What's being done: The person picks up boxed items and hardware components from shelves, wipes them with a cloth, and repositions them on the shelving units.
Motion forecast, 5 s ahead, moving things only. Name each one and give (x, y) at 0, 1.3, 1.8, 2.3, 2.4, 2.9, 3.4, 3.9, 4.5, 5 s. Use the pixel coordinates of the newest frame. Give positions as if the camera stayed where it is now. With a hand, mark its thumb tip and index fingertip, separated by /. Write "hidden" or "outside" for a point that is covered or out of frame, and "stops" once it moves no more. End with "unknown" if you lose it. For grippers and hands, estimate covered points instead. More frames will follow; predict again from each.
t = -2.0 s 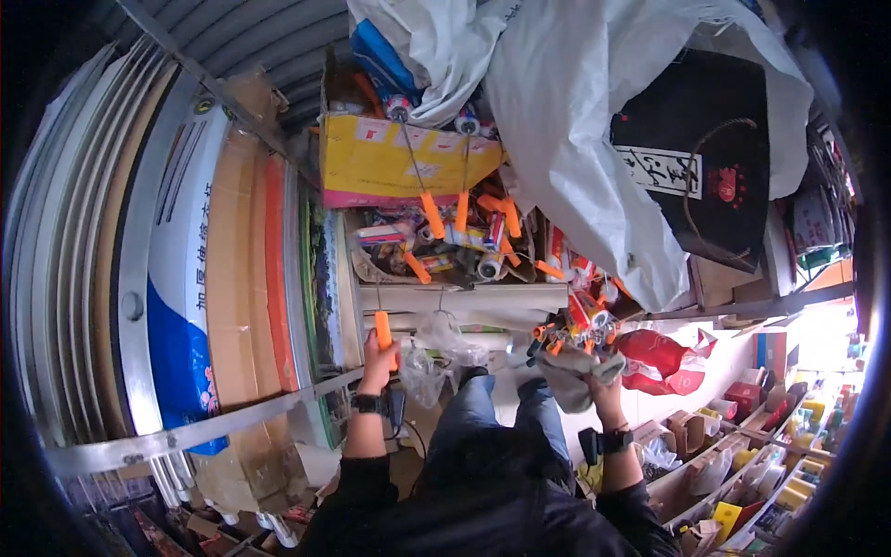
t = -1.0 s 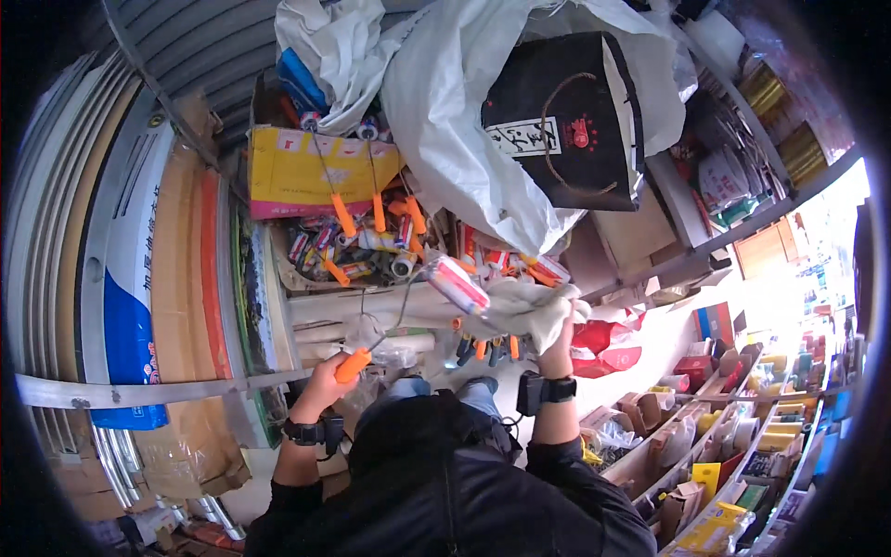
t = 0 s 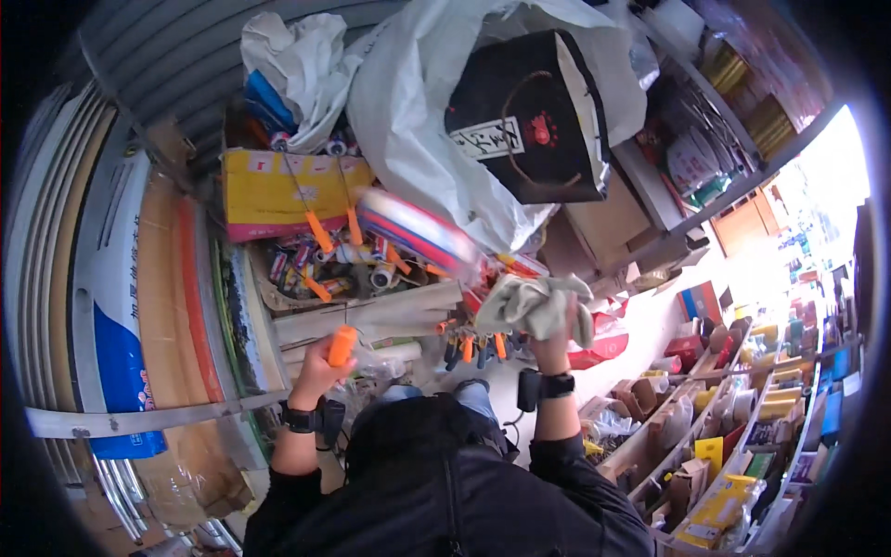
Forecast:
off-white wiping cloth: (532, 306) (377, 301) (365, 347) (386, 361) (405, 355) (483, 402) (474, 417) (483, 427) (464, 381) (475, 308)
paint roller with orange handle: (365, 285) (324, 212) (291, 297) (286, 332) (285, 328) (283, 305) (310, 289) hidden hidden hidden
small paint roller with orange handle: hidden hidden hidden hidden hidden hidden hidden hidden (267, 277) (322, 325)
left hand: (355, 359)/(352, 347) (331, 320)/(339, 301) (315, 306)/(325, 298) (290, 325)/(303, 331) (286, 320)/(297, 325) (283, 298)/(285, 299) (323, 294)/(322, 290) (337, 289)/(326, 294) (262, 305)/(272, 295) (315, 399)/(318, 385)
right hand: (555, 307)/(551, 290) (362, 322)/(362, 284) (372, 325)/(356, 306) (396, 353)/(372, 333) (425, 351)/(412, 334) (492, 387)/(482, 387) (480, 406)/(475, 402) (474, 431)/(490, 412) (455, 385)/(469, 361) (465, 316)/(473, 297)

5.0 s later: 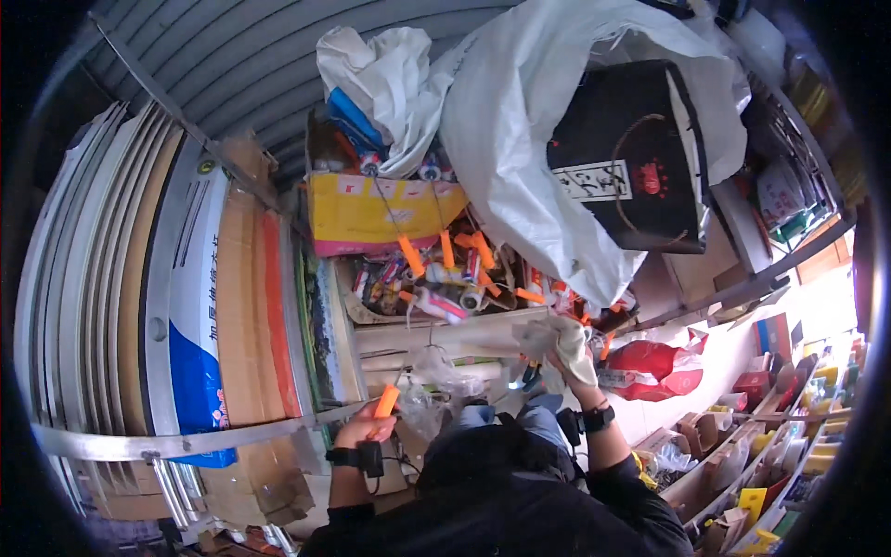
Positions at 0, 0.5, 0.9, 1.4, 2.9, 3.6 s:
off-white wiping cloth: (562, 344) (549, 312) (498, 327) (448, 329) (465, 388) (542, 380)
small paint roller with orange handle: (408, 351) (481, 358) (447, 312) (458, 301) (379, 349) (372, 296)
left hand: (393, 423)/(398, 409) (450, 432)/(457, 416) (456, 404)/(457, 384) (453, 385)/(441, 365) (385, 348)/(396, 354) (387, 301)/(385, 302)
right hand: (552, 352)/(562, 332) (527, 328)/(538, 283) (531, 301)/(506, 301) (449, 324)/(449, 317) (456, 391)/(456, 366) (528, 385)/(541, 365)

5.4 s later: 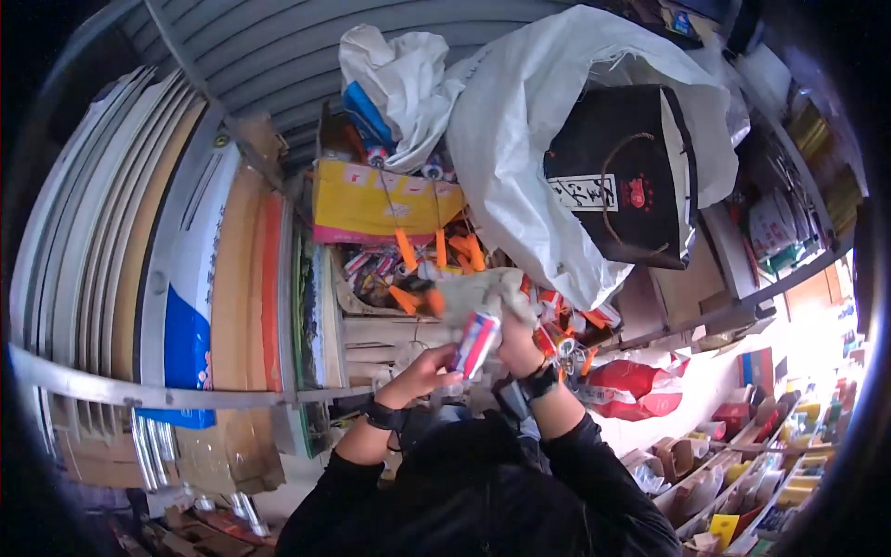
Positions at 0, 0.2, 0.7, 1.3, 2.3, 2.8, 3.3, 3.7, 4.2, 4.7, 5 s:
off-white wiping cloth: (484, 295) (493, 303) (502, 307) (462, 316) (521, 307) (450, 348) (483, 319) (471, 339) (511, 333) (474, 360) (528, 365)
paint roller with orange handle: (465, 330) (458, 333) (446, 333) (430, 339) (412, 332) (416, 325) (382, 337) (373, 344) (399, 341) (409, 334) (397, 317)
left hand: (461, 374)/(468, 346) (445, 357)/(455, 348) (437, 361)/(444, 343) (429, 345)/(440, 339) (372, 335)/(382, 320) (367, 334)/(382, 313) (346, 342)/(344, 329) (323, 343)/(326, 339) (328, 348)/(330, 350) (442, 349)/(444, 341) (418, 327)/(420, 324)
right hand: (487, 308)/(488, 292) (513, 288)/(476, 292) (490, 305)/(496, 295) (472, 309)/(470, 296) (514, 313)/(515, 299) (465, 344)/(456, 331) (482, 343)/(471, 319) (496, 340)/(482, 323) (516, 343)/(511, 331) (476, 360)/(483, 346) (527, 370)/(535, 356)

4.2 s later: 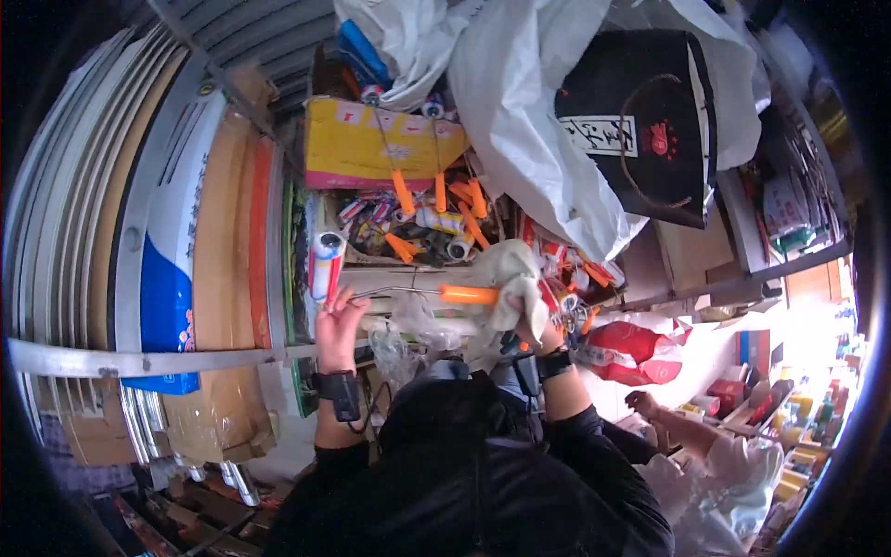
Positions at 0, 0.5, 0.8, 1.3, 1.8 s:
off-white wiping cloth: (511, 283) (471, 310) (527, 318) (580, 369) (531, 307)
paint roller with orange handle: (390, 288) (401, 281) (391, 264) (377, 234) (377, 238)
left hand: (315, 298)/(316, 300) (437, 298)/(440, 290) (413, 275)/(415, 272) (393, 237)/(397, 241) (378, 339)/(366, 325)
right hand: (515, 293)/(511, 280) (473, 310)/(481, 296) (527, 324)/(536, 309) (589, 374)/(597, 365) (532, 317)/(530, 306)

